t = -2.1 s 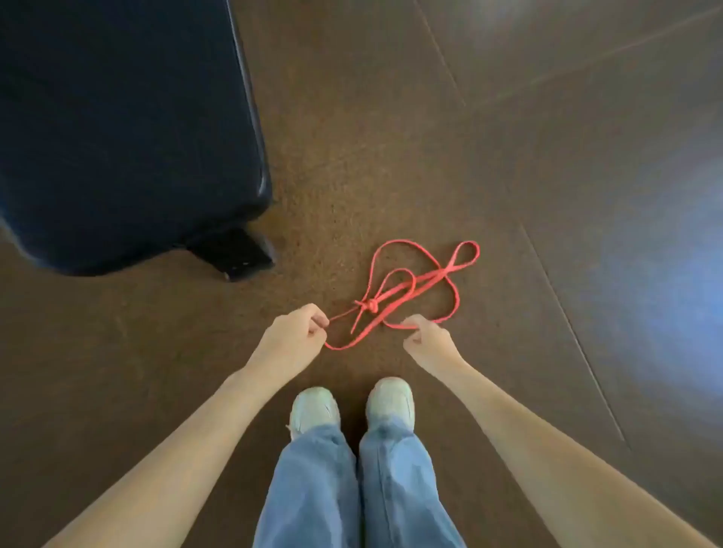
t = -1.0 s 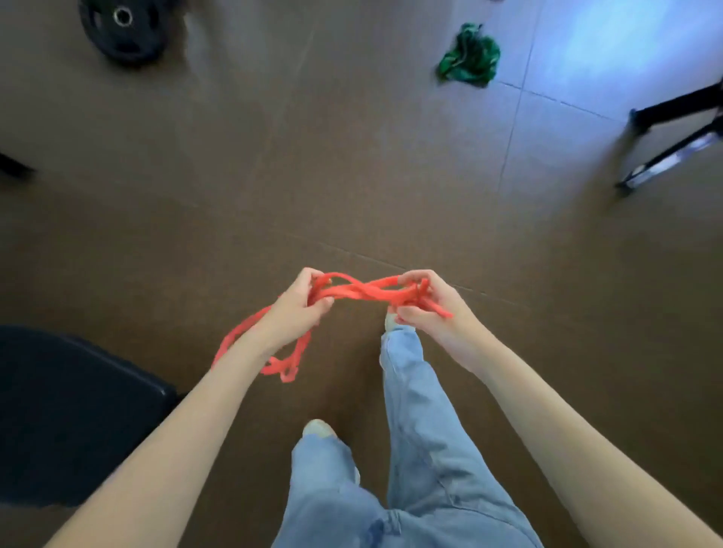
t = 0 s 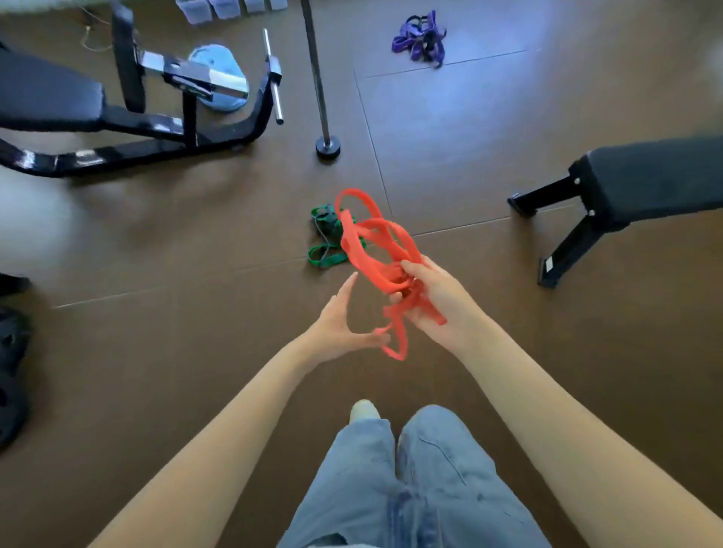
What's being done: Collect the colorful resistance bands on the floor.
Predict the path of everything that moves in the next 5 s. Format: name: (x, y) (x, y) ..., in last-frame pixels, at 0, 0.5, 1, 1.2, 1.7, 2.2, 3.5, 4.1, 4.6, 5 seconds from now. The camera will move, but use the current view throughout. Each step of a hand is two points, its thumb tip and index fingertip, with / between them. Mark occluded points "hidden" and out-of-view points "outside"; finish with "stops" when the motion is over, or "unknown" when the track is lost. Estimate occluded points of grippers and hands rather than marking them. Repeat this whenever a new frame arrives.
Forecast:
orange resistance band: (384, 262) (371, 165) (365, 186) (371, 214) (376, 223) (465, 22) outside outside (409, 27) outside
green resistance band bundle: (331, 235) (331, 235) (331, 235) (331, 235) (347, 234) (421, 54) outside outside (398, 49) outside
purple and black resistance bands: (420, 37) (420, 37) (420, 37) (420, 37) (420, 37) (420, 37) (420, 37) (420, 37) (424, 41) outside
left hand: (388, 337)/(359, 275) (349, 153)/(353, 142) (343, 198)/(342, 201) (349, 221)/(330, 220) (347, 225)/(344, 217) (428, 31)/(426, 13) outside outside (398, 29)/(394, 28) outside
right hand: (402, 264)/(398, 259) (380, 177)/(379, 176) (372, 199)/(372, 196) (375, 220)/(375, 220) (379, 230)/(380, 229) (447, 35)/(452, 23) outside outside (426, 47)/(423, 44) outside

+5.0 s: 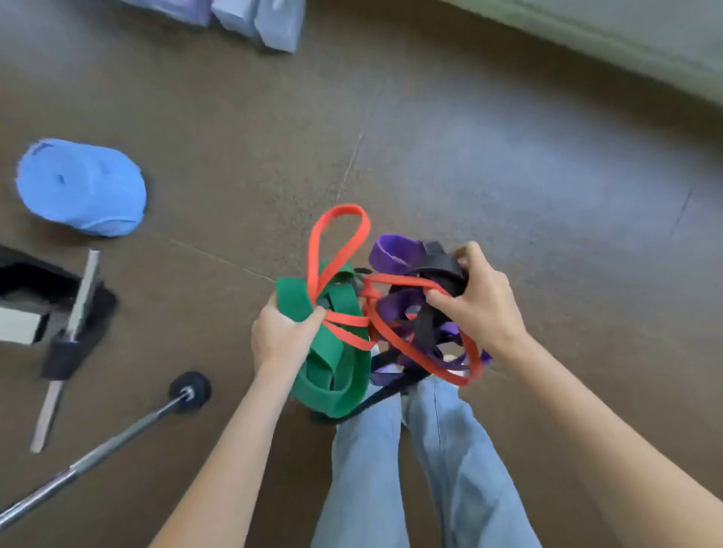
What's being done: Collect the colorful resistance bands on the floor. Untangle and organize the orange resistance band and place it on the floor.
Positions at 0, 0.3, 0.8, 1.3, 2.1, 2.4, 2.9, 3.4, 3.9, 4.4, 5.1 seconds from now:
orange resistance band: (364, 299) (56, 300) outside outside outside outside outside (148, 59) (111, 48) (28, 2) outside
green resistance band bundle: (328, 345) outside outside outside outside outside outside outside outside (39, 14) (39, 14)
purple and black resistance bands: (420, 311) (316, 270) outside outside outside outside (119, 28) (185, 90) stops
left hand: (321, 304)/(308, 299) outside outside outside outside outside outside outside outside outside outside
right hand: (425, 291)/(450, 271) (269, 226)/(280, 200) outside outside outside outside outside (159, 46)/(172, 55) (109, 45)/(120, 27) outside (65, 8)/(71, 13)

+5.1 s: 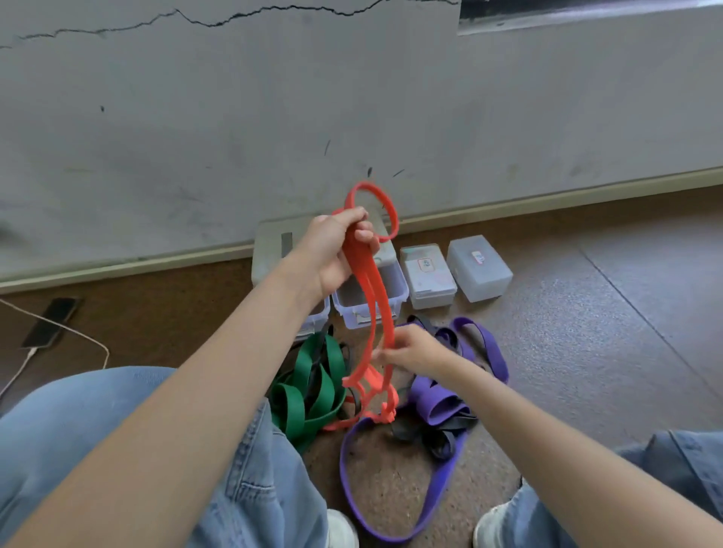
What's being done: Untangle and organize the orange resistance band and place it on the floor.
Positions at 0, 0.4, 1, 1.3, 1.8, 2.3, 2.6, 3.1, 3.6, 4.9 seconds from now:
orange resistance band: (371, 305) (384, 343) (390, 307) (378, 323) (369, 326) (415, 314) (424, 294) (421, 296) (421, 306) (588, 305)
left hand: (366, 210)/(363, 213) (392, 313)/(378, 312) (401, 209)/(406, 219) (373, 219)/(381, 222) (354, 208)/(356, 204) (412, 308)/(387, 262) (413, 301)/(420, 309) (464, 203)/(468, 233) (447, 209)/(441, 240) (556, 280)/(566, 276)
right hand: (371, 354)/(374, 358) (415, 274)/(394, 248) (403, 325)/(390, 316) (393, 354)/(389, 359) (373, 342)/(378, 350) (424, 236)/(416, 246) (494, 203)/(483, 210) (402, 315)/(395, 277) (389, 309)/(390, 282) (589, 287)/(588, 287)

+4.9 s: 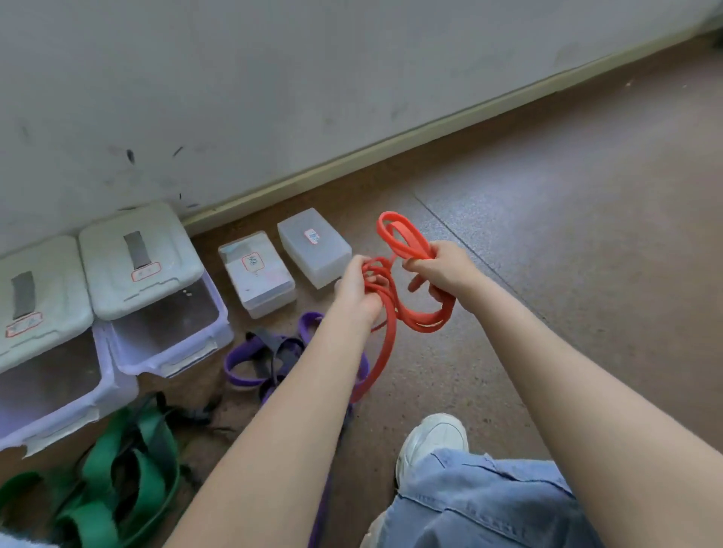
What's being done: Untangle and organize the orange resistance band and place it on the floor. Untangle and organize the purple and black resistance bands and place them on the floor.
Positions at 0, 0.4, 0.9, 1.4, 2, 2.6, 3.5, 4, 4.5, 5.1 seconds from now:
orange resistance band: (404, 294) (441, 251) (445, 289) (466, 281) (456, 280) outside stops
purple and black resistance bands: (282, 362) (282, 362) (282, 362) (282, 362) (282, 362) (282, 362) (221, 404) (53, 512) (69, 475) (104, 527)
left hand: (375, 263)/(381, 260) (380, 278)/(382, 293) (391, 296)/(401, 306) (413, 321)/(417, 314) (418, 297)/(419, 293) (306, 347)/(311, 331) (140, 446)/(172, 364) outside outside (151, 478)/(154, 470)
right hand: (407, 265)/(405, 266) (415, 301)/(423, 292) (438, 331)/(438, 330) (506, 326)/(505, 333) (438, 341)/(443, 318) (348, 343)/(364, 331) (156, 298)/(173, 317) (132, 341)/(184, 331) (51, 408)/(57, 408) outside

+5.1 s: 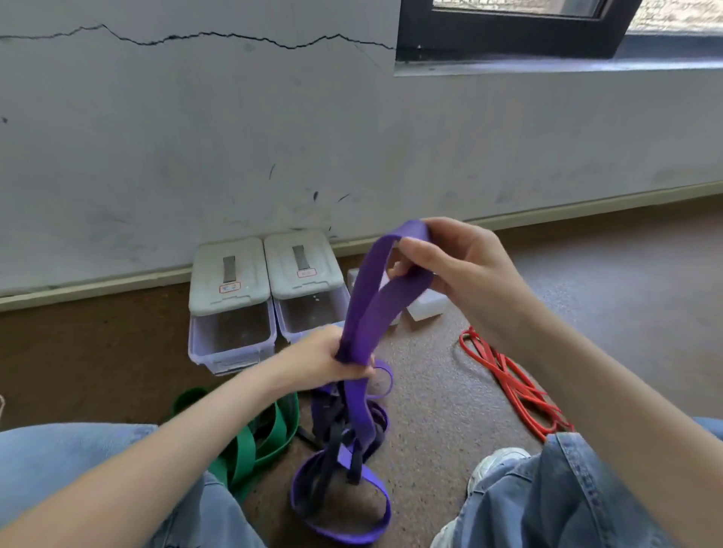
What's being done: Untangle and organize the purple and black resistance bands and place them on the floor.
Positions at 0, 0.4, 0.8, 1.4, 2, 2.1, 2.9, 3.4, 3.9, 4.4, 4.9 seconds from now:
purple and black resistance bands: (359, 379) (342, 382) (348, 368) (355, 368) (381, 392) (383, 407) (339, 374) (362, 379) (401, 374) (343, 340) (361, 375)
left hand: (374, 368)/(373, 366) (374, 297)/(366, 308) (345, 239)/(356, 256) (345, 275)/(352, 296) (385, 318)/(376, 337) (404, 324)/(390, 329) (340, 269)/(342, 282) (346, 280)/(355, 297) (398, 395)/(395, 327) (343, 221)/(360, 245) (323, 313)/(305, 334)
right hand: (402, 241)/(396, 240) (390, 318)/(410, 271) (359, 335)/(355, 324) (406, 329)/(407, 332) (376, 335)/(382, 336) (364, 349)/(374, 342) (390, 339)/(387, 318) (385, 313)/(385, 313) (389, 279)/(387, 282) (405, 374)/(401, 316) (387, 325)/(388, 325)

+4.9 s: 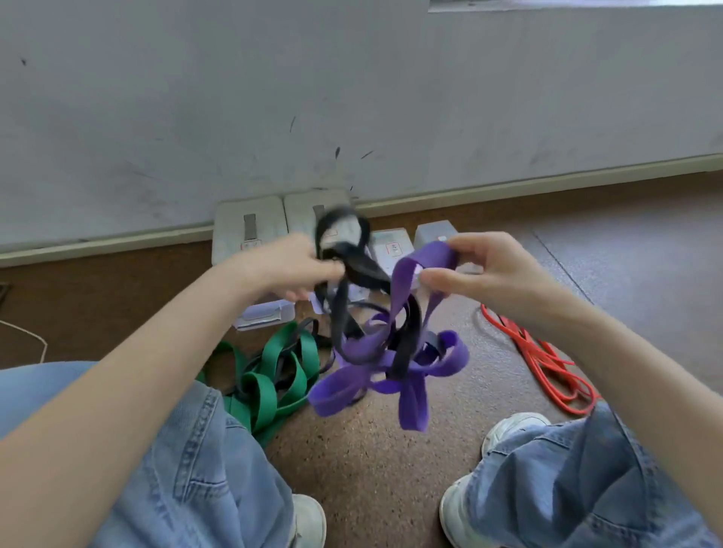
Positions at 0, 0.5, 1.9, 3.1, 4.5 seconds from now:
purple and black resistance bands: (386, 328) (407, 318) (396, 360) (403, 357) (401, 299)
left hand: (348, 264)/(329, 284) (431, 226)/(418, 231) (388, 241)/(386, 263) (406, 307)/(405, 259) (403, 230)/(391, 224)
right hand: (417, 275)/(418, 276) (457, 220)/(441, 196) (417, 294)/(426, 292) (463, 225)/(469, 221) (491, 202)/(518, 196)

